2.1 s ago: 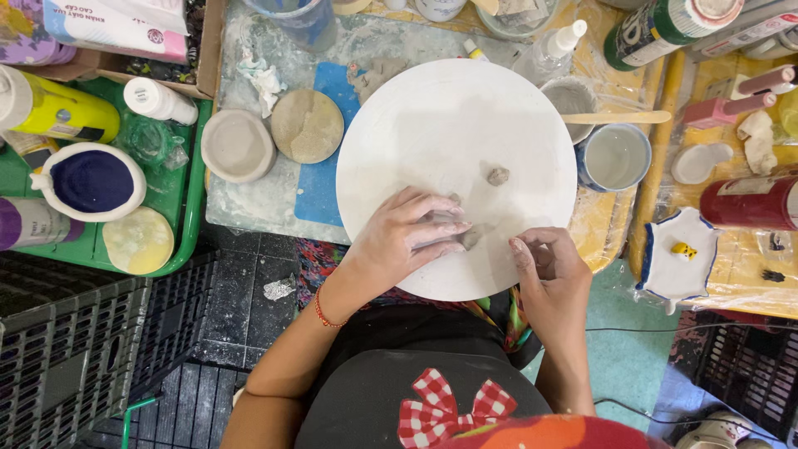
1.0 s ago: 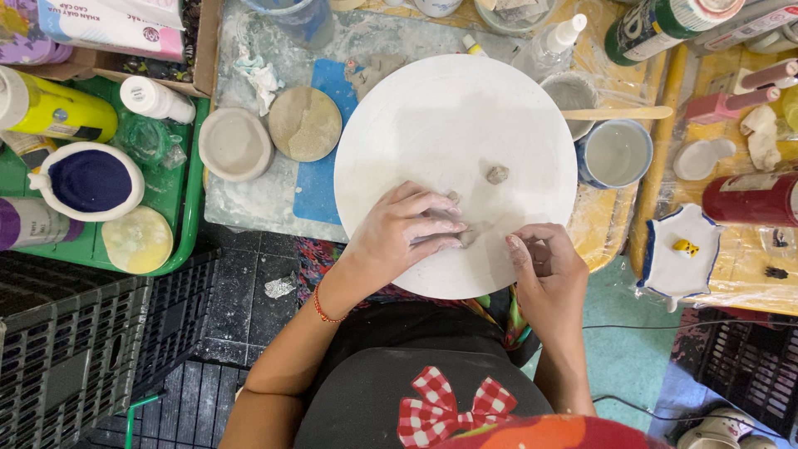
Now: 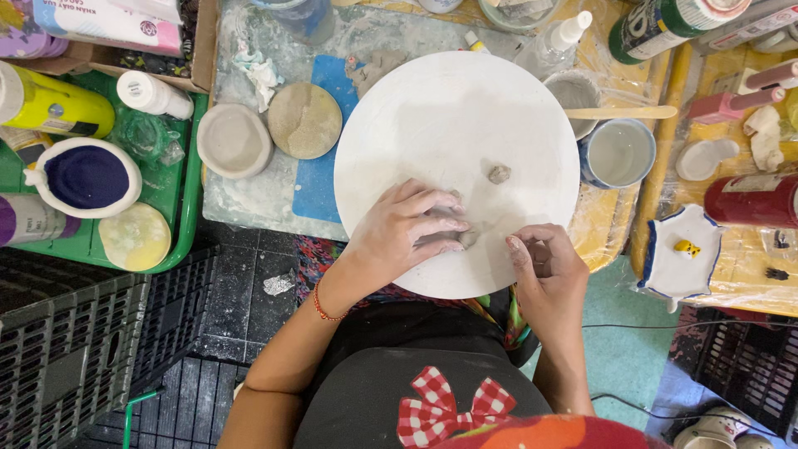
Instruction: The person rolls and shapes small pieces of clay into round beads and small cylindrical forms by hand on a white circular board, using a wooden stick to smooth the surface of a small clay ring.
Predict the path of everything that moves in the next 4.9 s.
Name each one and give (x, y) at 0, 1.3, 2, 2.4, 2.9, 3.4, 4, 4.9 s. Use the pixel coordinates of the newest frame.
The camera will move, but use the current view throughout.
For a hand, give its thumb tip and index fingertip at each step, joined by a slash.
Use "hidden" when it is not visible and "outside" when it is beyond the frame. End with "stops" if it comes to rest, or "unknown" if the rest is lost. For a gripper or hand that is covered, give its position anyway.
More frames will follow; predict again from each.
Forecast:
short grey clay cylinder: (469, 236) (454, 256) (453, 255) (451, 255) (450, 257) (452, 258) (463, 278) (464, 272)
left hand: (454, 251)/(464, 226) (435, 263)/(457, 252) (436, 268)/(455, 253) (433, 268)/(455, 253) (458, 277)/(453, 231) (450, 270)/(446, 245) (461, 294)/(458, 254) (456, 286)/(460, 271)
right hand: (512, 245)/(519, 240) (499, 249)/(506, 244) (496, 248)/(505, 241) (496, 247)/(504, 242) (497, 249)/(504, 244) (467, 281)/(473, 250) (470, 295)/(491, 279) (485, 286)/(504, 276)

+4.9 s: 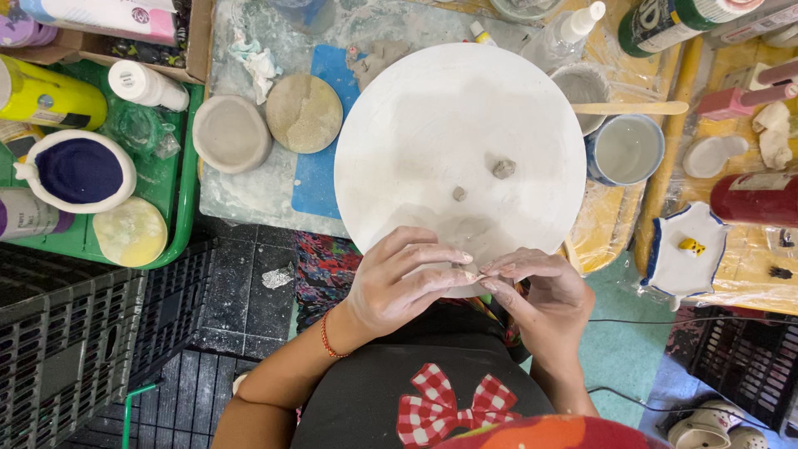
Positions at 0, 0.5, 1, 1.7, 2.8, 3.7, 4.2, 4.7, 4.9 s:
short grey clay cylinder: (469, 271) (461, 264) (437, 240) (451, 261) (493, 246) (503, 268) (519, 237) (522, 208) (522, 208)
small oval clay piece: hidden hidden (478, 244) (499, 239) stops
left hand: (461, 284)/(466, 270) (455, 274)/(452, 264) (444, 252)/(437, 234) (453, 271)/(463, 244) (481, 267)/(502, 238) (481, 284)/(489, 263) (462, 262)/(465, 250) (463, 258)/(470, 235) (467, 261)/(475, 239)
right hand: (490, 284)/(509, 274) (494, 277)/(520, 274) (497, 266)/(496, 256) (555, 261)/(580, 245) (488, 267)/(502, 240) (512, 273)/(521, 235) (523, 247)/(532, 218) (483, 262)/(491, 242) (475, 263)/(486, 248)

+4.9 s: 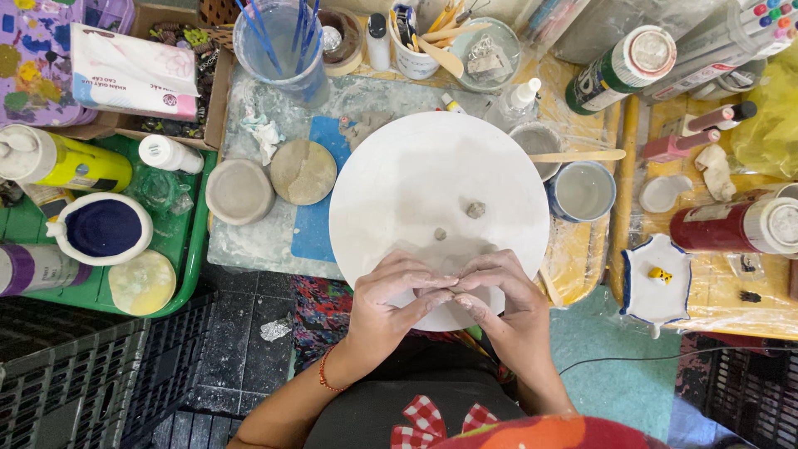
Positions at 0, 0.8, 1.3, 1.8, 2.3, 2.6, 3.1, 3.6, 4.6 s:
tiny clay bead: hidden hidden hidden (442, 269) (431, 222) stops
small flat clay disc: (451, 289) (463, 307) (463, 304) (489, 291) (499, 276) (484, 276) (464, 301) (445, 294) (405, 280)
left hand: (446, 299)/(450, 278) (453, 321)/(455, 303) (450, 309)/(449, 298) (440, 279)/(435, 270) (424, 235)/(427, 225) (440, 267)/(448, 250) (458, 301)/(467, 297) (417, 233)/(478, 215) (374, 204)/(448, 168)
right hand: (455, 302)/(462, 286) (466, 315)/(466, 308) (464, 313)/(467, 301) (486, 302)/(485, 291) (500, 284)/(503, 274) (483, 284)/(484, 271) (468, 316)/(474, 287) (456, 308)/(467, 291) (418, 368)/(417, 297)

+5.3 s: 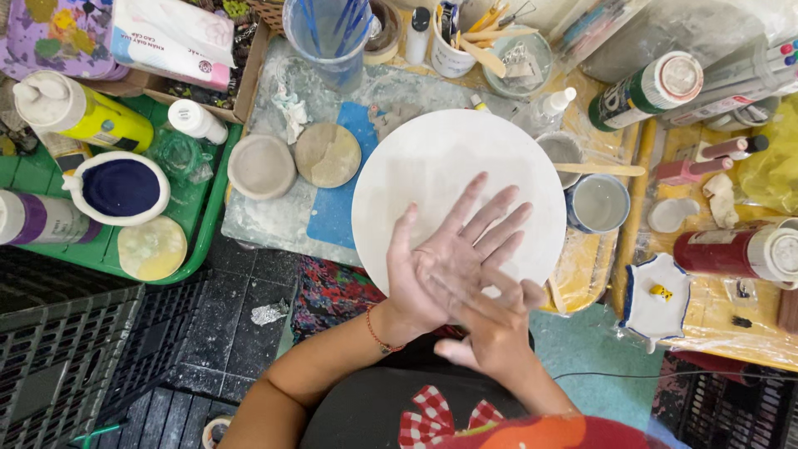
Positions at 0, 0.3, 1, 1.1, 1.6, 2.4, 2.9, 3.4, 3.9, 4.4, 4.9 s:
small flat clay disc: (436, 273) (437, 275) (445, 281) (442, 280) (463, 296) (450, 302) (450, 309) stops
left hand: (413, 201)/(490, 173) (415, 204)/(490, 182) (392, 204)/(474, 166) (398, 212)/(485, 176) (422, 211)/(506, 187) (398, 211)/(495, 184) (396, 212)/(504, 193) (390, 212)/(507, 195) (388, 205)/(505, 191) (406, 215)/(517, 197) (399, 224)/(507, 204)
right hand: (427, 348)/(436, 283) (517, 289)/(561, 242) (459, 303)/(444, 282) (452, 301)/(445, 280) (474, 295)/(468, 268) (456, 305)/(460, 275) (459, 315)/(463, 281) (460, 324)/(464, 287) (460, 324)/(460, 287) (460, 315)/(466, 281) (461, 319)/(463, 291)

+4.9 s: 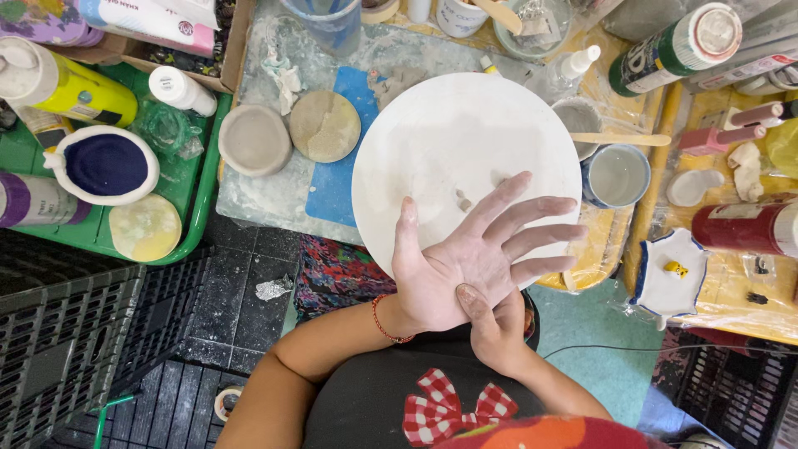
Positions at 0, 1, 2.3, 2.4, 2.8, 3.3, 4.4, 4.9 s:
small flat clay disc: (461, 289) (466, 283) (468, 273) (469, 273) (468, 268) (472, 268) (461, 267) (510, 252)
left hand: (404, 193)/(528, 170) (437, 183)/(550, 174) (441, 182)/(532, 176) (442, 183)/(533, 176) (443, 187)/(537, 184) (447, 190)/(542, 184) (435, 192)/(528, 161) (497, 268)/(504, 236)
right hand: (469, 290)/(471, 261) (473, 287)/(485, 251) (477, 282)/(507, 229) (478, 284)/(505, 235) (479, 280)/(490, 246) (489, 279)/(492, 247) (468, 278)/(483, 268) (520, 255)/(536, 252)

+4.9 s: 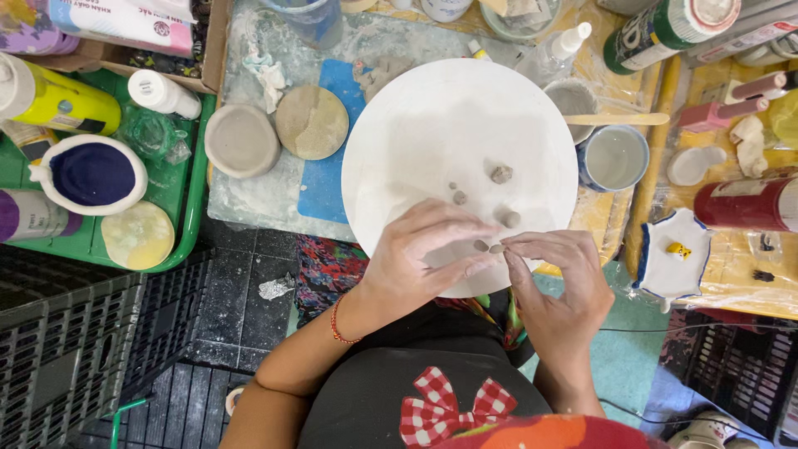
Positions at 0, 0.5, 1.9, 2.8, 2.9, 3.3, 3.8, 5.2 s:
small flat clay disc: (496, 248) (509, 251) (441, 223) (463, 244) (465, 244) (478, 245) (466, 240) (476, 271)
left hand: (484, 265)/(489, 233) (494, 261)/(500, 244) (428, 226)/(443, 218) (456, 257)/(466, 243) (458, 260)/(468, 244) (472, 250)/(485, 243) (457, 255)/(462, 239) (462, 278)/(470, 263)
right hand: (508, 250)/(523, 247) (511, 254)/(524, 244) (474, 204)/(481, 192) (482, 258)/(477, 238) (484, 260)/(480, 238) (530, 251)/(543, 207) (604, 186)/(612, 175) (485, 285)/(491, 278)

